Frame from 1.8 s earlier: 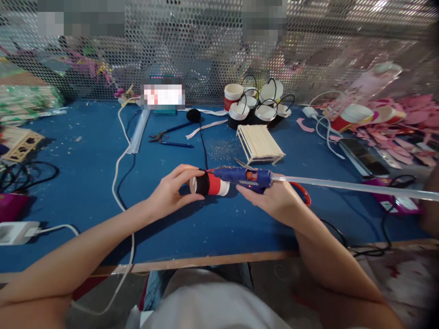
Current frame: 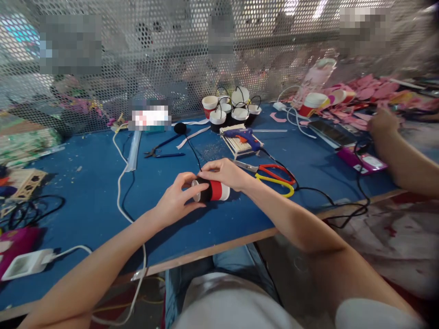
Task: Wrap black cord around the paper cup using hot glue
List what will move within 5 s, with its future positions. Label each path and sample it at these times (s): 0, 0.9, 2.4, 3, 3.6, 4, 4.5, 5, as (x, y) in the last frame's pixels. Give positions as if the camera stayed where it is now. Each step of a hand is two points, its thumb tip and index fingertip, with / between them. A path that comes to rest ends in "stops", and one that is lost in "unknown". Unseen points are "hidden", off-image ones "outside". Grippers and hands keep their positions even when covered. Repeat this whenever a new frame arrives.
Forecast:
red and white paper cup with black wrapping: (211, 191) (213, 191) (213, 192) (217, 197) (210, 188) (209, 188) (204, 179) (200, 177)
blue hot glue gun: (243, 136) (243, 136) (243, 136) (243, 136) (243, 136) (240, 134) (234, 142) (226, 159)
left hand: (202, 202)/(208, 187) (205, 204)/(206, 184) (206, 204)/(206, 182) (207, 209)/(214, 187) (201, 201)/(204, 179) (201, 194)/(204, 178) (196, 189)/(197, 172) (193, 187)/(193, 169)
right hand: (200, 174)/(199, 178) (206, 168)/(208, 173) (207, 173)/(210, 177) (204, 178)/(206, 181) (247, 133)/(244, 130) (248, 142)/(248, 138) (232, 158)/(234, 157) (226, 176)/(230, 177)

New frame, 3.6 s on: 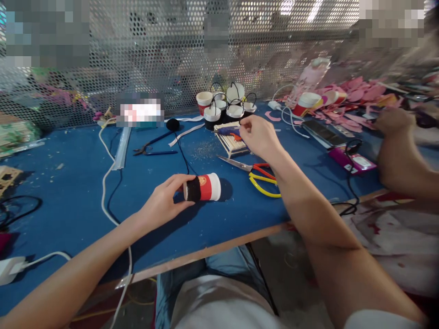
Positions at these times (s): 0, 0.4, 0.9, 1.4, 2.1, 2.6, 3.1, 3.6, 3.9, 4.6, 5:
red and white paper cup with black wrapping: (202, 188) (201, 188) (196, 178) (191, 176) (192, 176) (191, 175) (191, 175) (194, 178) (194, 177) stops
blue hot glue gun: (235, 133) (234, 132) (226, 139) (217, 158) (214, 159) (214, 163) (215, 164) (215, 159) (217, 160) (217, 164) (215, 167)
left hand: (193, 201)/(196, 179) (192, 194)/(196, 178) (187, 189)/(188, 171) (184, 186)/(184, 168) (186, 187)/(185, 168) (185, 184)/(182, 168) (185, 185)/(182, 168) (188, 191)/(188, 171) (188, 190)/(188, 172) (186, 186)/(185, 169) (186, 183)/(182, 169)
right hand: (242, 130)/(238, 128) (242, 140)/(243, 137) (225, 156)/(227, 155) (218, 175)/(223, 176) (218, 174)/(215, 172) (220, 176)/(220, 181) (220, 178)/(219, 183) (221, 174)/(221, 175) (221, 175)/(222, 176) (223, 180)/(221, 182) (222, 182)/(222, 185)

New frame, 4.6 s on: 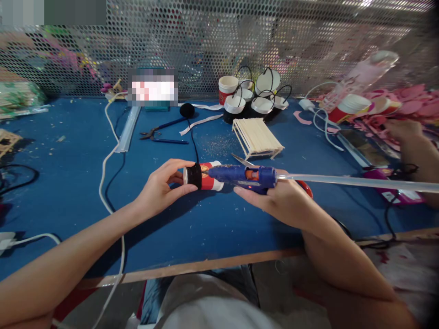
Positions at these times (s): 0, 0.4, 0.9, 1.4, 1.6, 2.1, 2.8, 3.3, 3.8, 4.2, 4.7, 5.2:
red and white paper cup with black wrapping: (204, 176) (202, 175) (202, 175) (202, 175) (203, 176) (206, 179) (206, 178) (205, 175) (202, 171) (202, 171) (203, 172) (210, 184)
blue hot glue gun: (248, 176) (245, 180) (247, 180) (248, 178) (249, 176) (251, 172) (253, 171) (253, 174) (249, 180) (262, 155) (262, 130) (268, 140)
left hand: (195, 187)/(196, 166) (195, 183)/(192, 164) (194, 183)/(192, 164) (194, 186)/(194, 165) (195, 190)/(196, 167) (195, 192)/(200, 174) (193, 190)/(202, 179) (194, 189)/(199, 171) (194, 185)/(192, 162) (193, 181)/(189, 161) (194, 184)/(190, 161) (198, 198)/(203, 177)
right hand: (242, 189)/(237, 190) (240, 193)/(239, 195) (243, 190)/(239, 194) (243, 188)/(239, 192) (245, 187)/(240, 191) (246, 184)/(242, 186) (244, 181)/(242, 184) (248, 186)/(241, 188) (244, 190)/(239, 193) (247, 174)/(253, 173) (262, 136)/(270, 146) unknown

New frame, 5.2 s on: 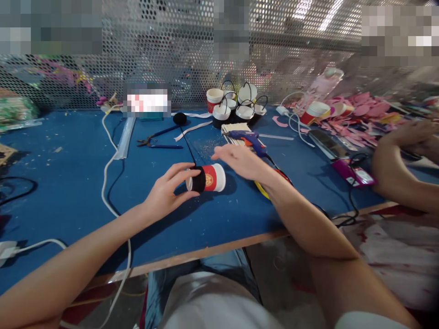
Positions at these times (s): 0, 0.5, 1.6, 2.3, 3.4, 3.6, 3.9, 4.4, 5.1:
red and white paper cup with black wrapping: (206, 179) (211, 187) (210, 187) (214, 195) (212, 192) (213, 190) (213, 191) (216, 200) (204, 181)
black cord: (189, 146) (190, 149) (208, 143) (205, 144) (202, 148) (201, 148) (199, 148) (196, 150) (197, 143)
left hand: (197, 192)/(200, 173) (199, 199)/(207, 183) (202, 194)/(200, 174) (205, 205)/(205, 183) (204, 202)/(202, 180) (203, 203)/(205, 179) (203, 203)/(207, 180) (204, 210)/(213, 185) (195, 192)/(200, 172)

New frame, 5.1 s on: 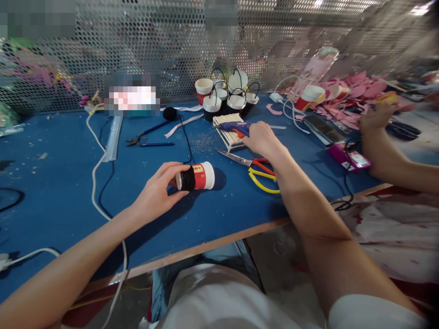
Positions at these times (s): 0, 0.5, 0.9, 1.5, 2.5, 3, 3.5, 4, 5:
red and white paper cup with black wrapping: (195, 177) (195, 177) (191, 171) (191, 172) (191, 171) (190, 170) (193, 174) (191, 171) (196, 174)
blue hot glue gun: (241, 129) (236, 121) (225, 149) (224, 157) (226, 159) (226, 163) (229, 158) (229, 160) (232, 153)
left hand: (187, 190)/(190, 169) (188, 188)/(190, 168) (183, 183)/(184, 165) (184, 183)/(185, 166) (186, 186)/(184, 163) (185, 182)/(180, 162) (186, 188)/(186, 165) (186, 187)/(185, 164) (182, 186)/(192, 176)
right hand: (245, 138)/(246, 136) (236, 141)/(239, 136) (219, 163)/(228, 168) (221, 170)/(221, 170) (223, 173)/(224, 173) (225, 174)/(225, 174) (229, 172)/(225, 172) (226, 172)/(226, 172) (227, 167)/(228, 169)

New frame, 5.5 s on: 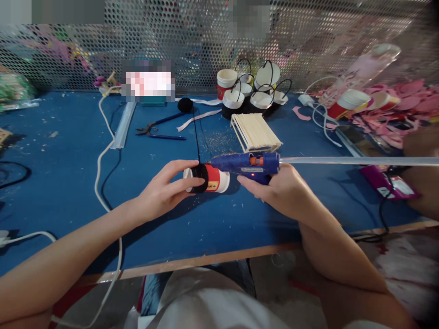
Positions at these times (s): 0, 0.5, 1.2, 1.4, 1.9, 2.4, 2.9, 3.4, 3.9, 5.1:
red and white paper cup with black wrapping: (207, 179) (206, 177) (200, 171) (200, 170) (201, 171) (202, 172) (204, 177) (214, 193) (215, 194) (216, 196)
blue hot glue gun: (251, 164) (253, 165) (251, 170) (250, 172) (251, 167) (270, 120) (256, 126) (263, 130) stops
black cord: (196, 136) (196, 136) (196, 136) (196, 136) (196, 136) (196, 136) (196, 136) (197, 138) (205, 139) (206, 140)
left hand: (190, 189)/(202, 182) (190, 188)/(200, 176) (193, 186)/(192, 162) (193, 185)/(191, 161) (193, 189)/(192, 162) (192, 189)/(194, 164) (195, 192)/(196, 167) (200, 207)/(209, 189) (201, 210)/(208, 181) (201, 210)/(208, 183)
right hand: (243, 177)/(249, 184) (242, 178)/(245, 184) (241, 186)/(247, 185) (239, 188)/(245, 182) (239, 183)/(250, 187) (260, 135)/(264, 138) (255, 129)/(264, 138) (200, 165)/(205, 182) (213, 162)/(216, 166) (212, 162)/(224, 170)

